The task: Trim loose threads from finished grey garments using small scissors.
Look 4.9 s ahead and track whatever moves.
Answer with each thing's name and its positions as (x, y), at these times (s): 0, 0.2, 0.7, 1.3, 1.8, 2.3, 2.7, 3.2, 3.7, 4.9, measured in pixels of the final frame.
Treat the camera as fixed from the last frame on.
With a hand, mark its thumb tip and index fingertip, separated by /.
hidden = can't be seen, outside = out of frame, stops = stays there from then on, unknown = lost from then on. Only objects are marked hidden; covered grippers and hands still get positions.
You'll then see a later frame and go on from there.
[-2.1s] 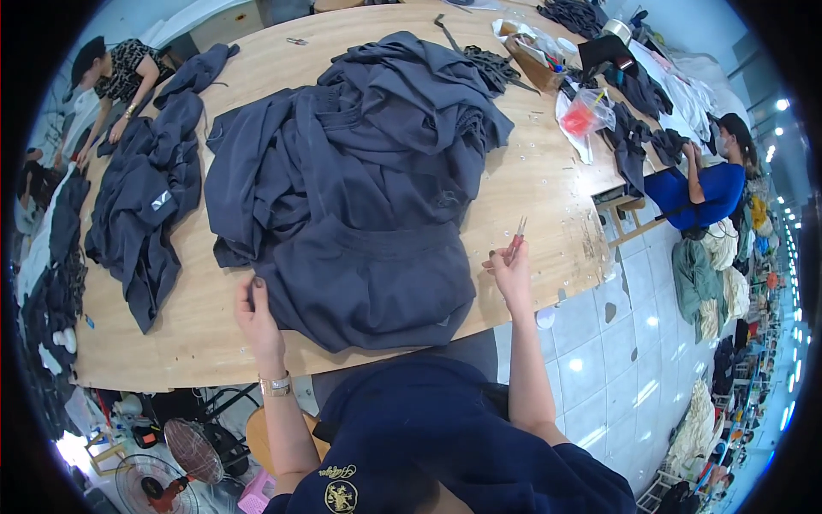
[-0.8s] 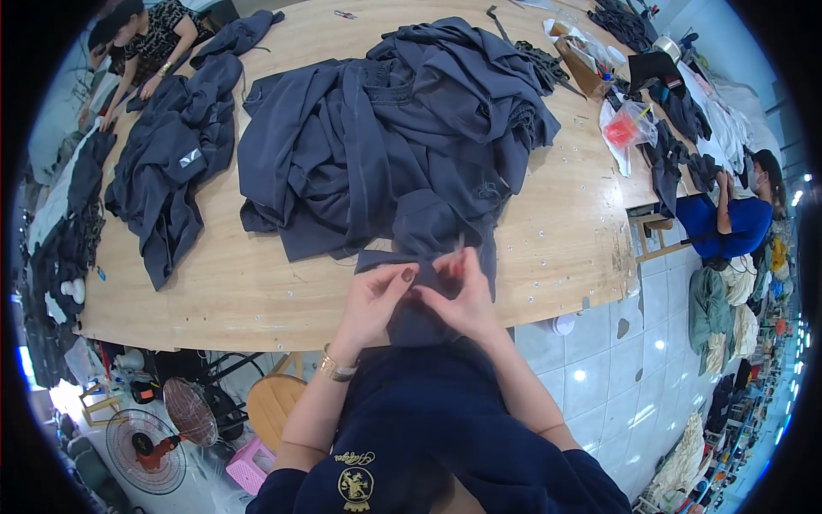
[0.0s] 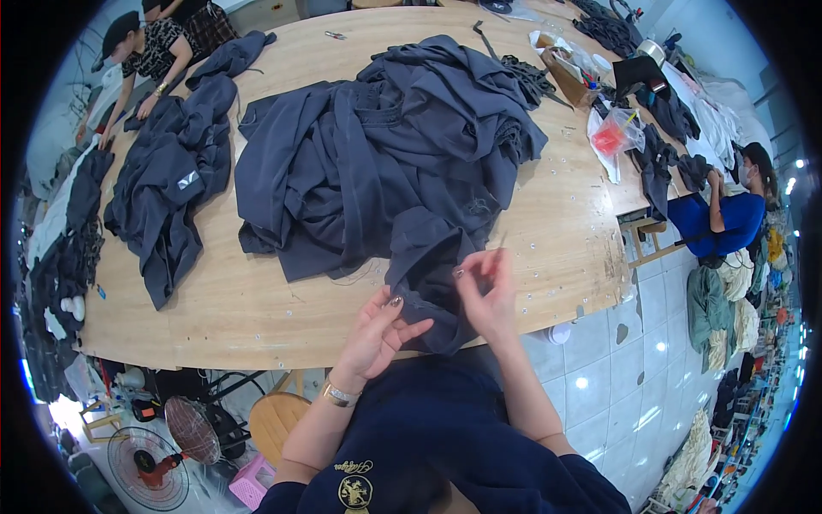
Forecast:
dark grey shorts: (430, 276) (437, 263) (433, 267) (435, 266) (437, 267) (436, 267) (437, 264) (438, 260) (435, 273) (435, 272)
red-handled thread snips: (496, 257) (449, 288) (474, 288) (443, 300) (437, 310) (439, 309) (437, 304) (420, 291) (437, 304) (424, 307)
left hand: (395, 301)/(404, 286) (407, 301)/(413, 291) (402, 304)/(404, 295) (402, 302)/(399, 293) (404, 306)/(400, 298) (406, 309)/(404, 300) (402, 305)/(401, 294) (405, 311)/(410, 298) (378, 308)/(384, 304) (392, 325)/(392, 316)
right hand: (458, 274)/(475, 267) (432, 302)/(449, 290) (446, 312)/(469, 305) (439, 317)/(458, 315) (433, 325)/(447, 319) (434, 321)/(447, 319) (429, 305)/(436, 295) (416, 302)/(421, 301) (431, 317)/(452, 313) (420, 318)/(441, 315)

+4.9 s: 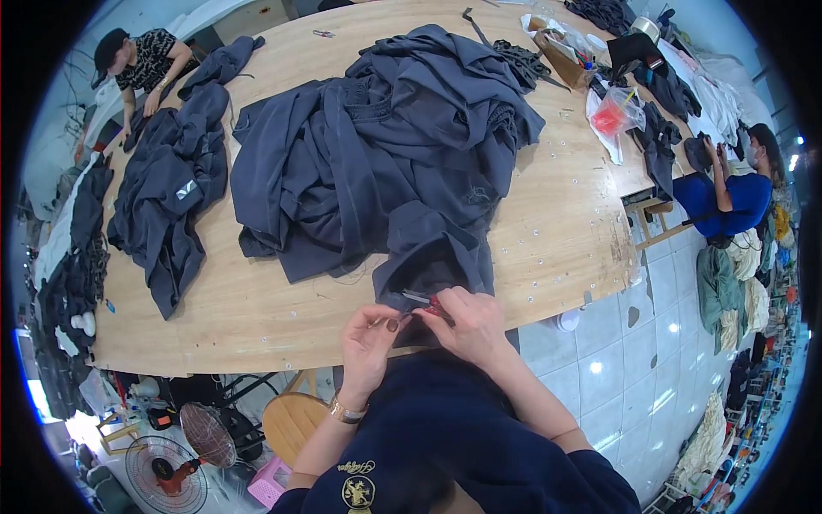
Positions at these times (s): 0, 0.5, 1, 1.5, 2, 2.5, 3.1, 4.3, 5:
red-handled thread snips: (425, 302) (421, 311) (455, 284) (476, 266) (514, 255) (445, 276) (435, 309) (429, 309) (464, 276)
left hand: (393, 322)/(392, 313) (392, 320)/(365, 292) (393, 320)/(367, 286) (382, 312)/(355, 279) (379, 311)/(362, 282) (381, 310)/(366, 282) (395, 310)/(405, 303) (401, 314)/(410, 308) (388, 305)/(406, 302)
right hand: (421, 313)/(442, 309) (419, 324)/(443, 318) (431, 301)/(442, 302) (446, 273)/(445, 273) (488, 259)/(482, 258) (427, 290)/(424, 289) (428, 312)/(430, 300) (423, 320)/(443, 314) (442, 281)/(442, 284)

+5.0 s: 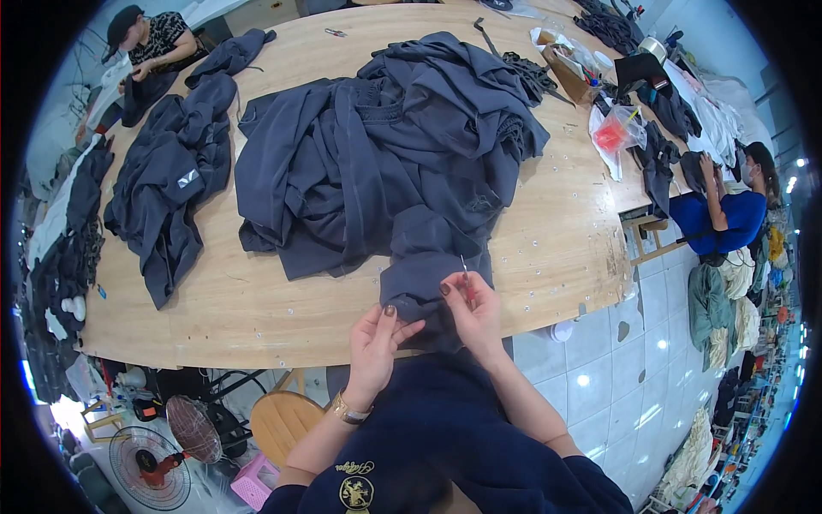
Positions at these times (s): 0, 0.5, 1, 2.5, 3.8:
red-handled thread snips: (466, 281) (426, 311) (449, 297) (449, 289) (447, 288)
left hand: (390, 307)/(407, 305) (386, 308)/(405, 304) (387, 307)/(406, 303) (414, 274)/(406, 258) (422, 293)/(424, 263)
right hand: (444, 286)/(443, 288) (422, 321)/(438, 318) (427, 312)/(446, 304) (441, 302)/(462, 299) (442, 299)/(463, 301)

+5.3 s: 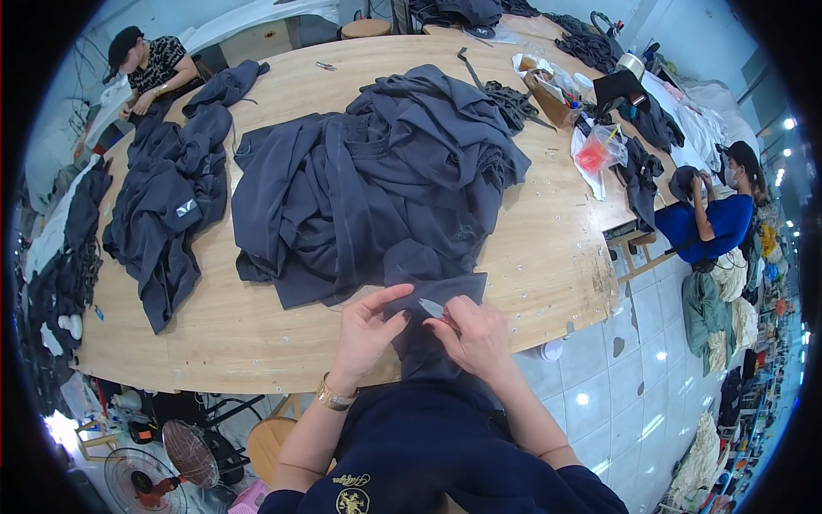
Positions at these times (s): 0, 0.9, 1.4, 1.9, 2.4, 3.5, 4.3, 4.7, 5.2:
dark grey shorts: (428, 306) (426, 303) (415, 317) (407, 321) (407, 310) (412, 311) (411, 313) (408, 315) (403, 321)
red-handled thread snips: (435, 310) (431, 313) (509, 268) (481, 295) (526, 262) (453, 285) (437, 303) (461, 281) (493, 286)
left hand: (407, 317)/(410, 289) (407, 316)/(409, 287) (336, 322)/(341, 308) (371, 312)/(365, 291) (312, 302)/(301, 277) (396, 272)/(386, 291) (394, 276)/(383, 294) (366, 284)/(356, 295) (331, 287)/(322, 280)
right hand: (429, 323)/(451, 320) (425, 324)/(447, 320) (499, 275)/(498, 286) (465, 298)/(481, 295) (499, 281)/(514, 276) (444, 298)/(463, 298) (429, 315)/(449, 313) (448, 294)/(465, 298) (473, 292)/(482, 290)

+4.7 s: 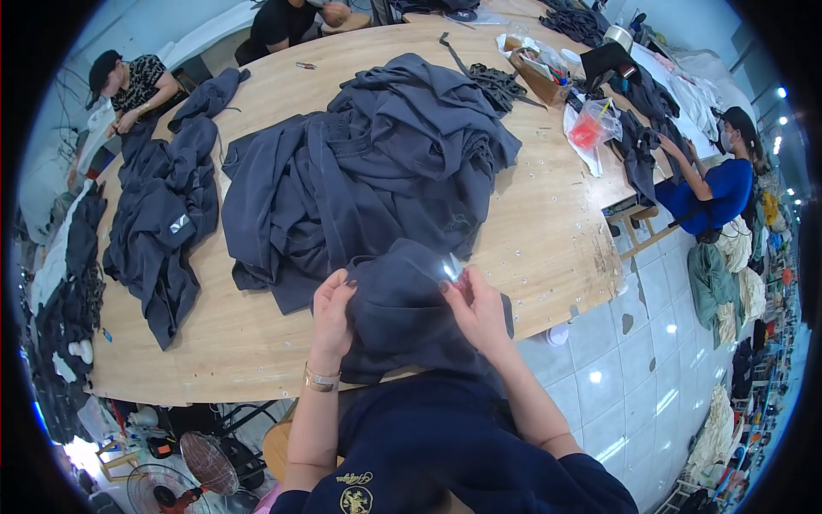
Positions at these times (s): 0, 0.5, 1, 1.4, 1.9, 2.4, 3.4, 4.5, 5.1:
dark grey shorts: (403, 311) (401, 317) (426, 324) (406, 317) (402, 317) (403, 318) (402, 316) (379, 317) (384, 303)
red-handled thread snips: (455, 272) (490, 273) (492, 279) (438, 304) (426, 314) (434, 303) (444, 295) (451, 300) (447, 278)
left hand: (358, 283)/(349, 296) (325, 289)/(315, 283) (419, 310)/(424, 297) (397, 301)/(393, 291) (395, 305)/(392, 294) (398, 307)/(394, 295) (384, 303)/(378, 291) (332, 281)/(334, 280) (389, 315)/(374, 296)
right hand: (443, 286)/(461, 290) (470, 281)/(480, 279) (469, 291)/(478, 284) (428, 315)/(445, 315) (422, 324)/(440, 322) (425, 316)/(441, 316) (433, 310)/(447, 314) (428, 306)/(439, 295) (412, 294)/(434, 288)

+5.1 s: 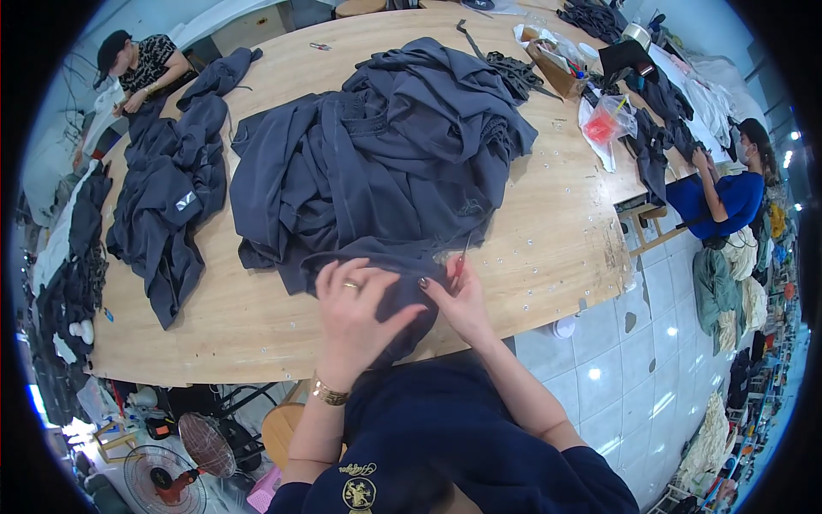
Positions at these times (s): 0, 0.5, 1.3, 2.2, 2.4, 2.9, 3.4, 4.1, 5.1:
dark grey shorts: (396, 285) (388, 294) (382, 292) (381, 298) stops
red-handled thread snips: (460, 263) (454, 253) (437, 264) (410, 279) (410, 282) (414, 278) stops
left hand: (400, 298)/(386, 278) (375, 283)/(360, 278) (365, 267)/(355, 253) (371, 272)/(362, 255) stops
right hand: (424, 278)/(446, 273) (432, 262)/(446, 262) (417, 291)/(439, 284) (411, 290)/(432, 283) (412, 293)/(431, 282) (420, 288)/(436, 280) stops

